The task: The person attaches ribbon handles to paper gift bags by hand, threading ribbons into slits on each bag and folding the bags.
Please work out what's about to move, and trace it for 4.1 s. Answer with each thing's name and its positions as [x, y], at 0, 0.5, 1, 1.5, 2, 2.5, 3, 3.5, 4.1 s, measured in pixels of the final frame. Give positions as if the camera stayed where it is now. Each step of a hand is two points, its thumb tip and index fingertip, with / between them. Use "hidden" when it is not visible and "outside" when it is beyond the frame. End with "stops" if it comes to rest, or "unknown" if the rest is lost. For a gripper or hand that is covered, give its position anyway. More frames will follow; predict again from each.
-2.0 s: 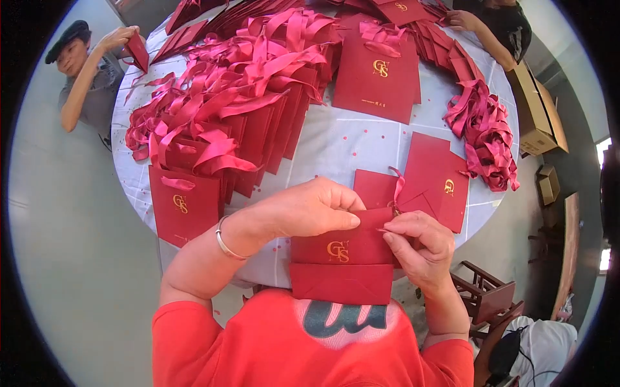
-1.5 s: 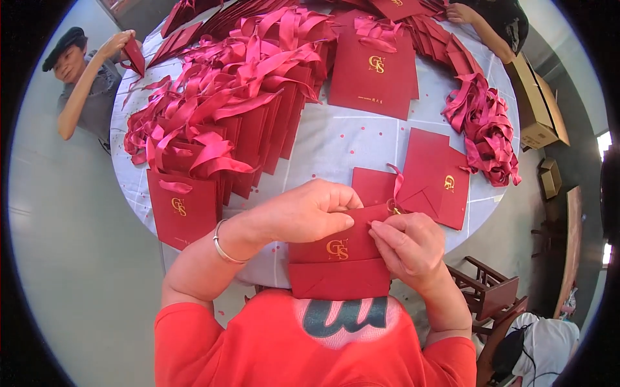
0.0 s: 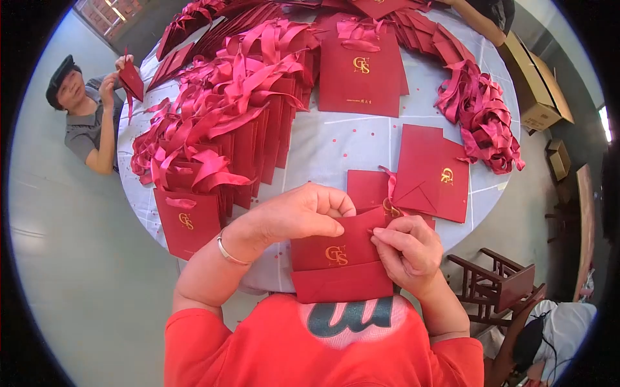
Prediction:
pink satin ribbon: [391, 189] [391, 188] [390, 188] [386, 225] [397, 247] [384, 220] [387, 233] [408, 215] [419, 227]
left hand: [341, 232]/[353, 228] [348, 224]/[358, 221] [352, 224]/[357, 222] [350, 232]/[354, 220] [353, 244]/[355, 232] [354, 240]/[355, 229] [355, 231]/[365, 218] [356, 227]/[362, 217] [354, 225]/[358, 219]
right hand: [375, 238]/[379, 233] [371, 238]/[376, 230] [371, 229]/[376, 226] [368, 232]/[378, 220] [367, 235]/[357, 223] [370, 150]/[378, 141] [392, 214]/[399, 205] [464, 181]/[459, 141] [510, 210]/[516, 184]

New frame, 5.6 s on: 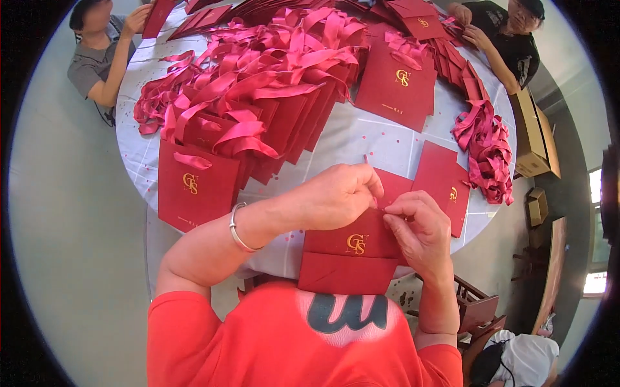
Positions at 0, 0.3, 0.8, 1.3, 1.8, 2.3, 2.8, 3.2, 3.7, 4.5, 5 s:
pink satin ribbon: [386, 205] [383, 205] [391, 192] [392, 192] [396, 190] [394, 188] [393, 187] [390, 182] [394, 183] [394, 180] [397, 186]
left hand: [367, 199]/[374, 196] [353, 208]/[368, 202] [342, 205]/[352, 201] [358, 209]/[357, 215] [356, 205]/[355, 214] [351, 203]/[354, 211] [350, 207]/[353, 213] [344, 201]/[352, 208] [354, 211]/[359, 213] [357, 214]/[358, 215] [358, 224]/[354, 216]
right hand: [387, 219]/[392, 210] [391, 221]/[396, 213] [403, 219]/[406, 214] [401, 223]/[405, 215] [389, 229]/[398, 223] [372, 228]/[376, 221] [364, 227]/[370, 221] [358, 220]/[362, 214] [379, 221]/[384, 214] [380, 223]/[383, 216] [375, 225]/[382, 219]

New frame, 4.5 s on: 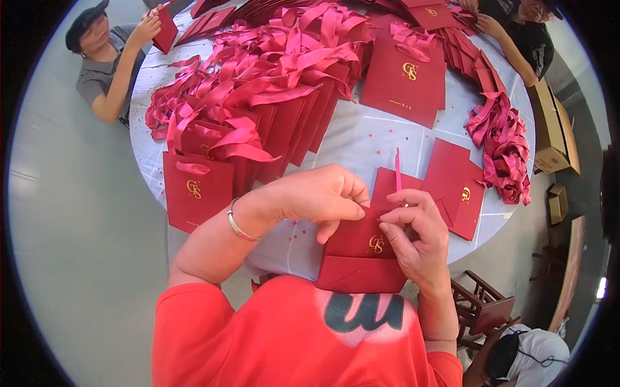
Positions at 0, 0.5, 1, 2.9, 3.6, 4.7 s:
red paper gift bag with gold logo: [366, 246] [361, 246] [360, 247] [372, 262] [369, 250] [365, 252]
pink satin ribbon: [398, 180] [401, 187] [404, 189] [376, 235] [381, 221] [379, 220]
left hand: [359, 215]/[362, 216] [361, 226]/[358, 217] [358, 227]/[362, 213] [347, 236]/[346, 226] [352, 218]/[355, 202] [356, 217]/[356, 206]
right hand: [384, 225]/[387, 219] [378, 227]/[384, 222] [374, 228]/[378, 223] [382, 145]/[391, 130] [401, 188]/[416, 204] [401, 187]/[406, 191]

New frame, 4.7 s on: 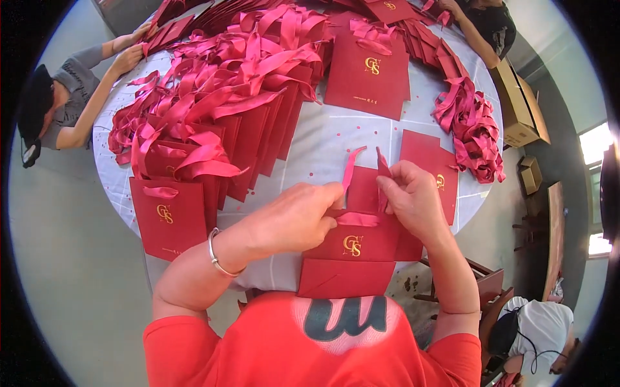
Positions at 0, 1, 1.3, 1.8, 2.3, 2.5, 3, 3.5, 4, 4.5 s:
red paper gift bag with gold logo: [350, 253] [358, 240] [378, 223] [426, 171] [338, 223] [341, 222] [345, 234] [336, 236] [333, 244] [335, 252]
pink satin ribbon: [358, 218] [362, 198] [368, 175] [401, 93] [372, 157] [368, 155] [372, 172] [369, 176] [374, 180] [379, 192]
pink satin ribbon: hidden hidden hidden hidden hidden hidden hidden [439, 126] [424, 176] [416, 184]
left hand: [335, 219]/[334, 208] [338, 202]/[334, 194] [342, 187]/[338, 182] [325, 152]/[323, 151] [331, 190]/[331, 174] [332, 195]/[334, 178] [339, 201]/[337, 186] [339, 203]/[337, 190] [341, 202]/[343, 193] [351, 209]/[360, 211]
right hand: [376, 182]/[381, 185] [419, 235]/[421, 231] [415, 254]/[420, 222] [429, 210]/[442, 187] [323, 279]/[314, 263] [348, 250]/[359, 231] [440, 113]/[437, 107] [442, 139]/[448, 130] [356, 230]/[358, 223] [346, 255]/[346, 249]

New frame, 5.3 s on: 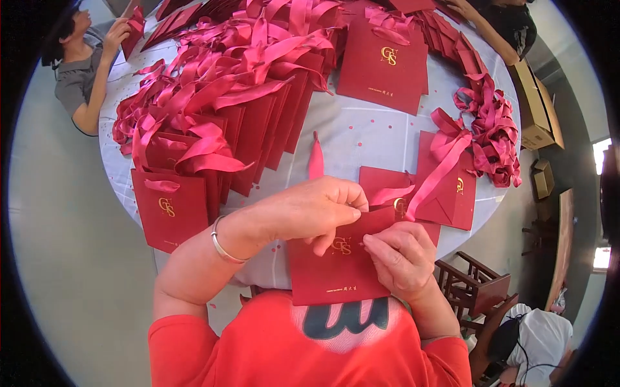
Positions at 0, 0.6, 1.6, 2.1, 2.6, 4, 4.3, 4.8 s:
pink satin ribbon: [387, 195] [389, 193] [387, 189] [322, 172] [323, 170] [331, 175] [330, 173] [330, 168]
pink satin ribbon: [430, 184] [433, 185] [440, 188] [395, 234] [397, 216] [401, 227] [390, 212] [386, 210]
left hand: [359, 214]/[362, 218] [355, 209]/[357, 214] [355, 211]/[354, 214] [369, 224]/[365, 213] [368, 225]/[361, 212] [374, 234]/[366, 220] [375, 229]/[367, 216] [376, 225]/[371, 214]
right hand: [374, 246]/[368, 239] [379, 240]/[377, 234] [369, 222]/[372, 218] [388, 209]/[385, 203] [407, 192]/[396, 173] [374, 221]/[381, 225] [372, 182]/[375, 185] [364, 131]/[366, 134]

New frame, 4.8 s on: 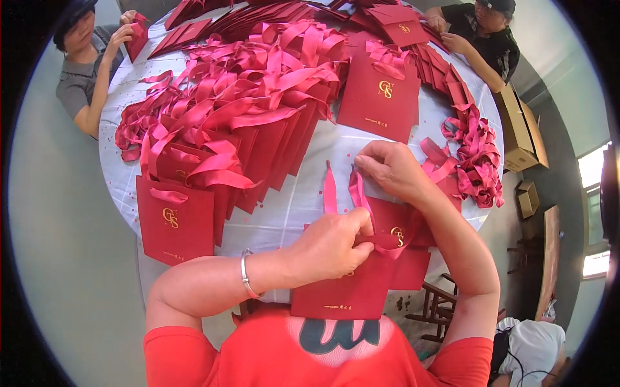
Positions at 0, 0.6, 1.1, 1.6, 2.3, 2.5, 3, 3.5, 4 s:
red paper gift bag with gold logo: [343, 272] [339, 271] [339, 273] [339, 269] [366, 261] [376, 267] [367, 263] [365, 266] [366, 269]
pink satin ribbon: [329, 191] [331, 189] [331, 187] [331, 184] [338, 178] [339, 185] stops
pink satin ribbon: [378, 230] [390, 243] [405, 243] [358, 201] [372, 192] [373, 197] stops
left hand: [370, 242]/[365, 233] [366, 239]/[360, 233] [360, 233]/[360, 227] [344, 228]/[351, 215] [340, 218]/[350, 217] [341, 231]/[352, 229] [336, 224]/[346, 223] [336, 227]/[344, 232] [344, 237]/[348, 241]
right hand: [360, 158]/[361, 161] [420, 256]/[419, 241] [451, 276]/[448, 255] [362, 239]/[362, 228] [385, 222]/[385, 213] [382, 224]/[383, 211] [362, 250]/[365, 239] [369, 244]/[370, 234] [371, 249]/[376, 240]

